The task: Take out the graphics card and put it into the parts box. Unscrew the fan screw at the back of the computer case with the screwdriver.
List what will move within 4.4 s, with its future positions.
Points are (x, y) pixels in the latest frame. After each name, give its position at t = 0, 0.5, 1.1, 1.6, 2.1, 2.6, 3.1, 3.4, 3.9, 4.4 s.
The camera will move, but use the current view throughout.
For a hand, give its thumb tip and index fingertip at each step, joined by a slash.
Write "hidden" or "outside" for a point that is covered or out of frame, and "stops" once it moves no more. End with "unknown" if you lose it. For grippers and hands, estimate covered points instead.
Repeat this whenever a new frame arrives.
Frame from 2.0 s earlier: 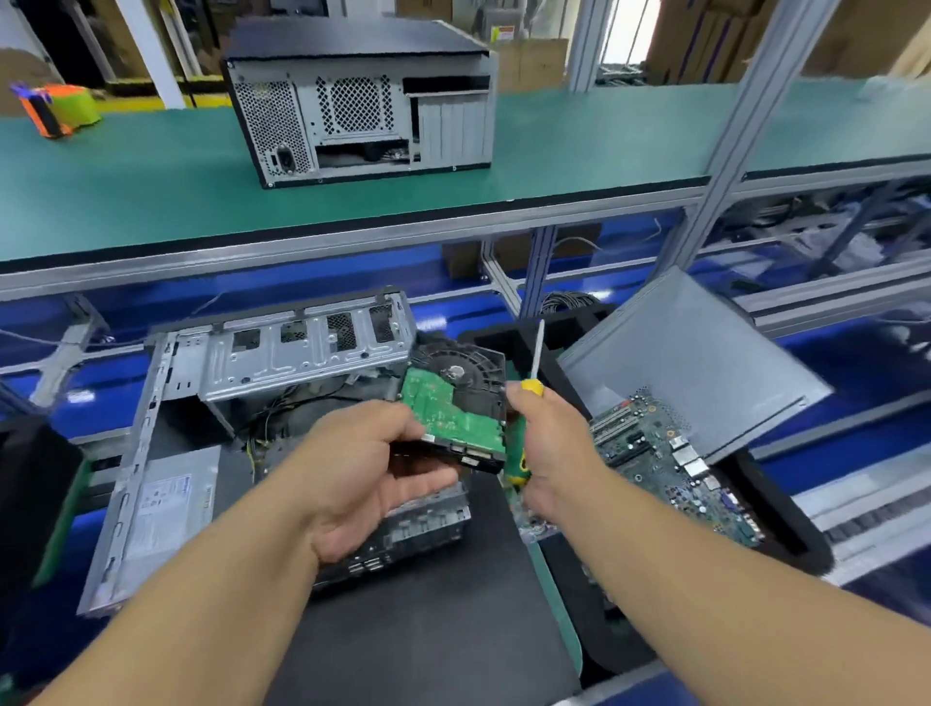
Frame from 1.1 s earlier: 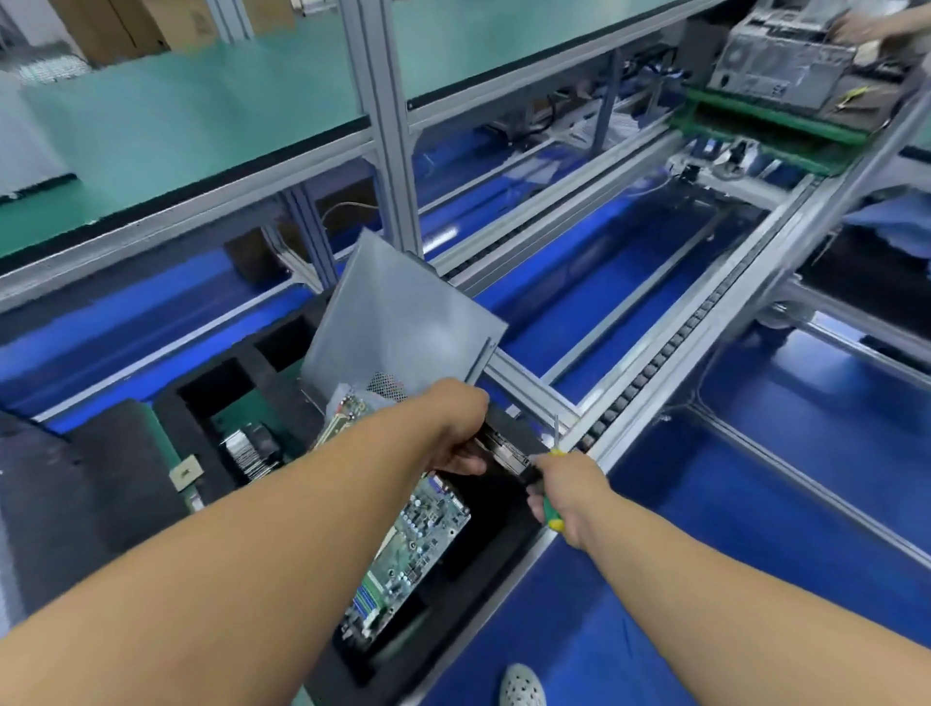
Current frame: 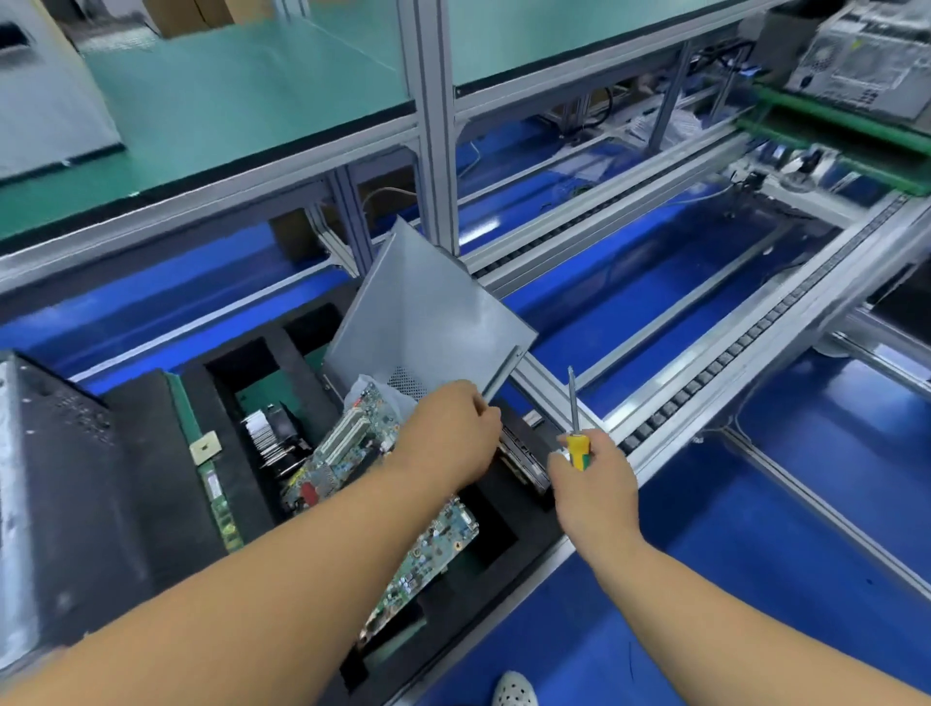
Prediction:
green and yellow screwdriver: (579, 445) (460, 452) (373, 482) (401, 419) (417, 403) (459, 399) (483, 412) (494, 419) (424, 399) outside
green motherboard: (381, 502) (362, 495) (299, 517) (209, 428) (275, 330) (344, 328) (378, 313) (384, 311) (357, 321) (299, 373)
left hand: (488, 407)/(480, 424) (416, 466)/(327, 466) (321, 503)/(278, 491) (217, 388)/(198, 377) (263, 283)/(253, 269) (333, 282)/(328, 279) (362, 281)/(361, 277) (388, 268)/(347, 278) (349, 294)/(329, 298) outside
right hand: (560, 455)/(560, 443) (429, 474)/(422, 463) (344, 522)/(331, 500) (368, 445)/(355, 426) (389, 421)/(373, 400) (434, 413)/(418, 393) (450, 427)/(443, 409) (465, 436)/(452, 419) (391, 421)/(386, 403) outside

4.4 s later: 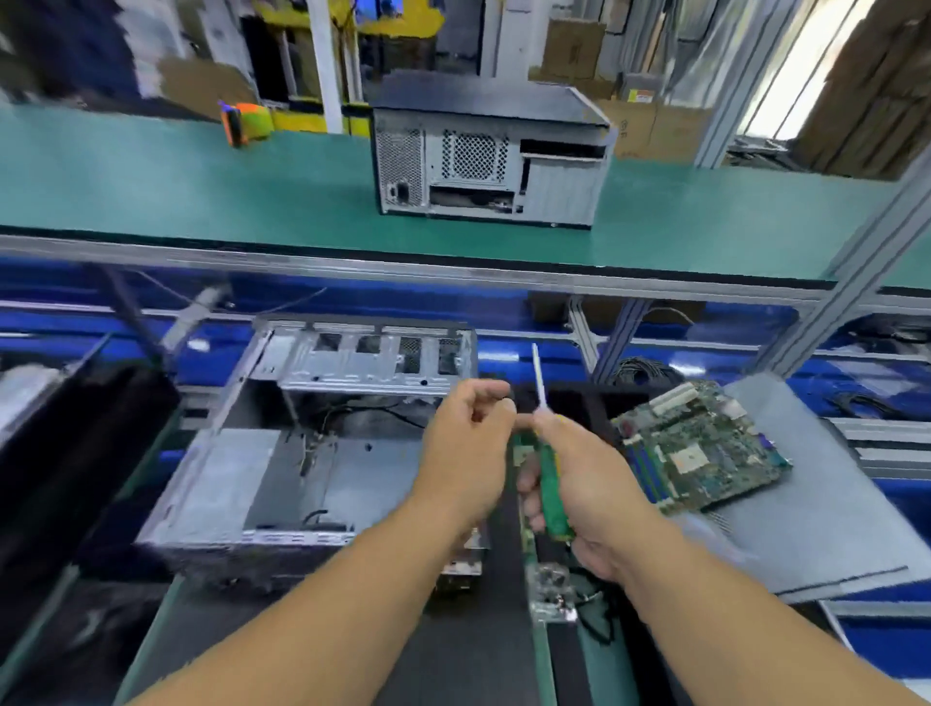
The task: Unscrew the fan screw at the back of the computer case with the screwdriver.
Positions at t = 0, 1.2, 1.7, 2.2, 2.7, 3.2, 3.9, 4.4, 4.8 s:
green and yellow screwdriver: (547, 448) (228, 688) (212, 672) (225, 665) (227, 677) (220, 663) (209, 653) (214, 648) (217, 647)
left hand: (506, 405)/(512, 394) outside outside outside/(211, 704) outside outside/(209, 698) outside/(183, 702) (208, 679)/outside (198, 671)/outside
right hand: (539, 414)/(507, 426) (237, 585)/(235, 606) (231, 574)/(225, 582) (239, 599)/(225, 604) (233, 602)/(225, 619) (229, 587)/(223, 612) (238, 579)/(205, 606) (223, 578)/(217, 602) (221, 577)/(226, 598)

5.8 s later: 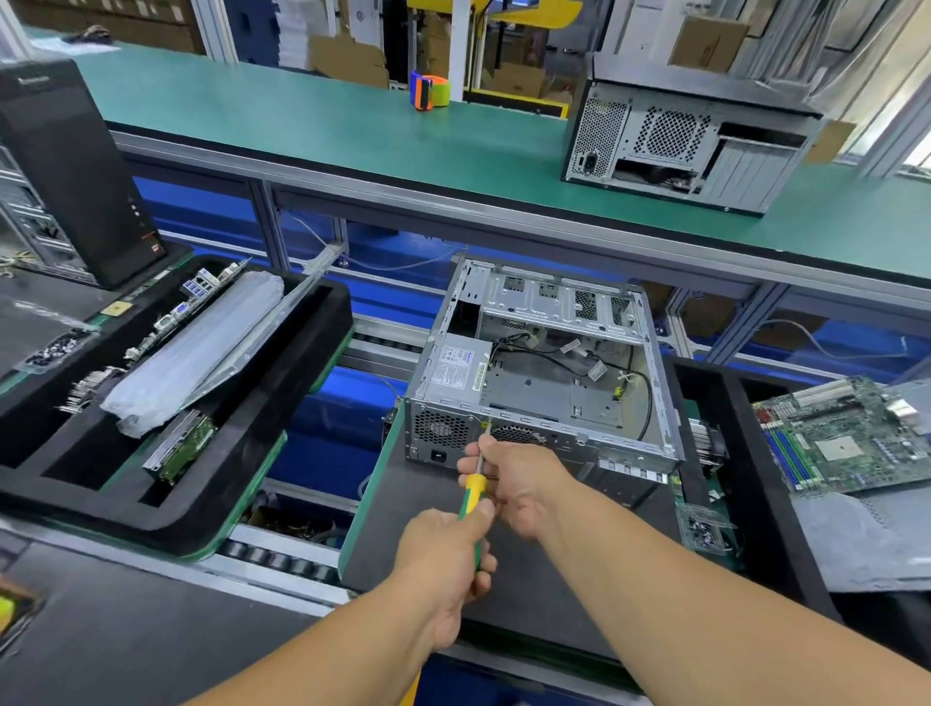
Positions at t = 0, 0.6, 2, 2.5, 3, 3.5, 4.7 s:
green and yellow screwdriver: (476, 486) (476, 489) (471, 496) (511, 516) (553, 522) (546, 506) (551, 502)
left hand: (491, 504)/(486, 527) (458, 495)/(493, 534) (481, 522)/(482, 533) (508, 547)/(512, 561) (551, 561)/(558, 560) (558, 543)/(553, 546) (562, 531)/(570, 547)
right hand: (482, 440)/(465, 455) (472, 436)/(468, 452) (475, 430)/(465, 432) (565, 456)/(565, 457) (552, 461)/(534, 461) (551, 462)/(531, 452) (549, 454)/(531, 462)

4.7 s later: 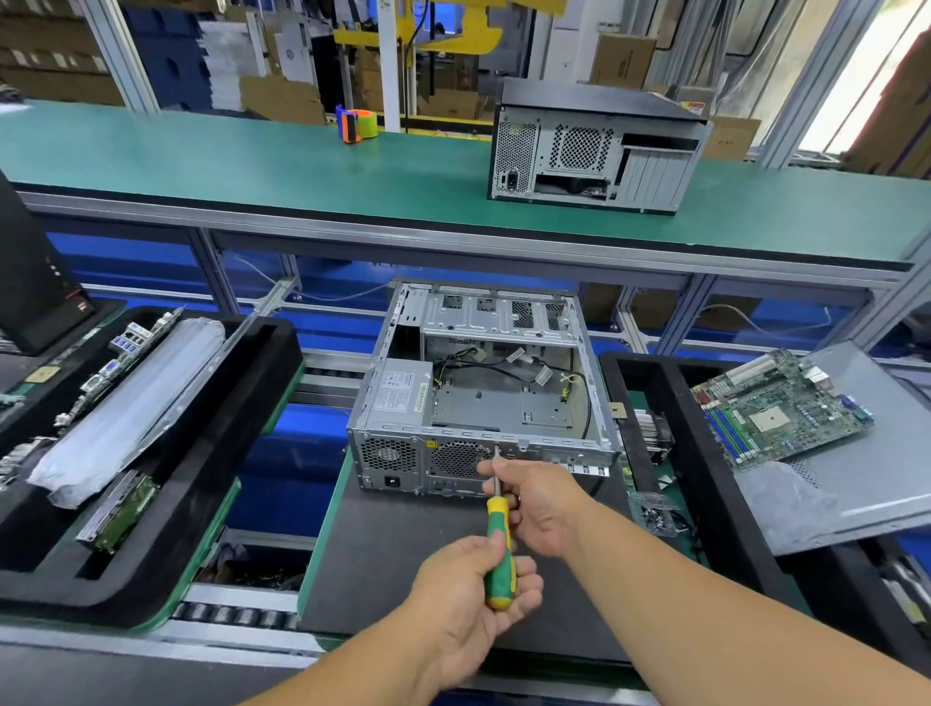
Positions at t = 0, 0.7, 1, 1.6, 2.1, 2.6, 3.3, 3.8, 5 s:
left hand: (507, 537)/(516, 552) (513, 529)/(505, 555) (478, 526)/(520, 555) (488, 524)/(519, 561) (496, 529)/(526, 554) (500, 523)/(523, 551) (510, 530)/(502, 557) (510, 521)/(504, 547) (473, 520)/(522, 553)
right hand: (494, 463)/(477, 474) (478, 465)/(482, 474) (489, 460)/(474, 478) (479, 464)/(484, 473) (492, 459)/(474, 476) (484, 459)/(482, 475) (475, 456)/(483, 467) (488, 463)/(472, 472) (493, 456)/(468, 469)

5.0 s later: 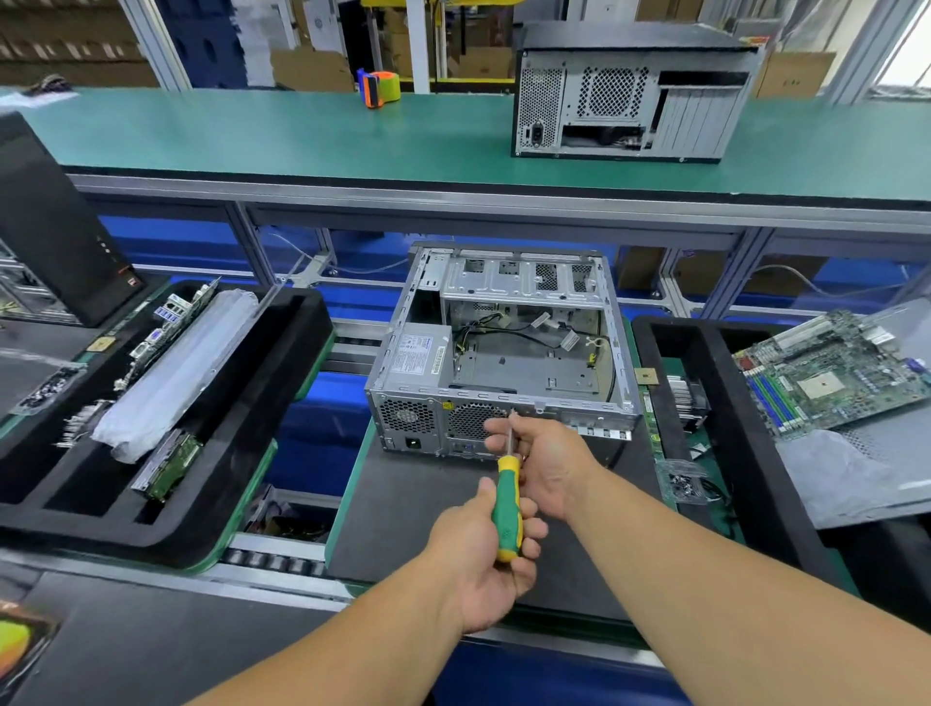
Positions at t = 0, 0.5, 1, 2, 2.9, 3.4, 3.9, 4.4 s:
green and yellow screwdriver: (509, 470) (506, 475) (506, 474) (464, 511) (440, 497) stops
left hand: (486, 478)/(534, 512) (500, 482)/(526, 517) (500, 482)/(527, 512) (471, 538)/(465, 548) (442, 511)/(444, 522) (440, 512)/(429, 519) (451, 528)/(426, 517) (454, 517)/(431, 513)
right hand: (509, 418)/(484, 430) (508, 417)/(492, 431) (512, 420)/(489, 419) (500, 416)/(503, 418) (445, 459)/(434, 465) (442, 458)/(427, 461) stops

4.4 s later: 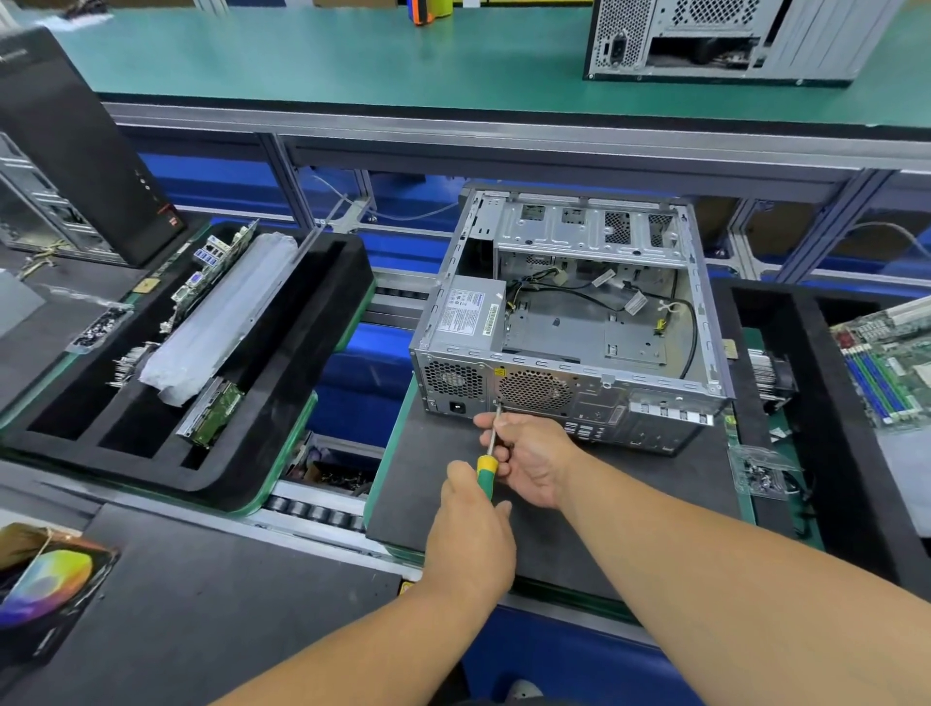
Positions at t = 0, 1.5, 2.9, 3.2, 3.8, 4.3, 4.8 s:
left hand: (503, 493)/(479, 489) (490, 488)/(494, 508) (499, 481)/(532, 509) (484, 481)/(480, 509) (477, 474)/(495, 505) (481, 465)/(491, 499) (473, 479)/(508, 513)
right hand: (497, 427)/(474, 428) (487, 418)/(479, 434) (488, 414)/(488, 428) (482, 414)/(483, 426) (481, 417)/(481, 427) stops

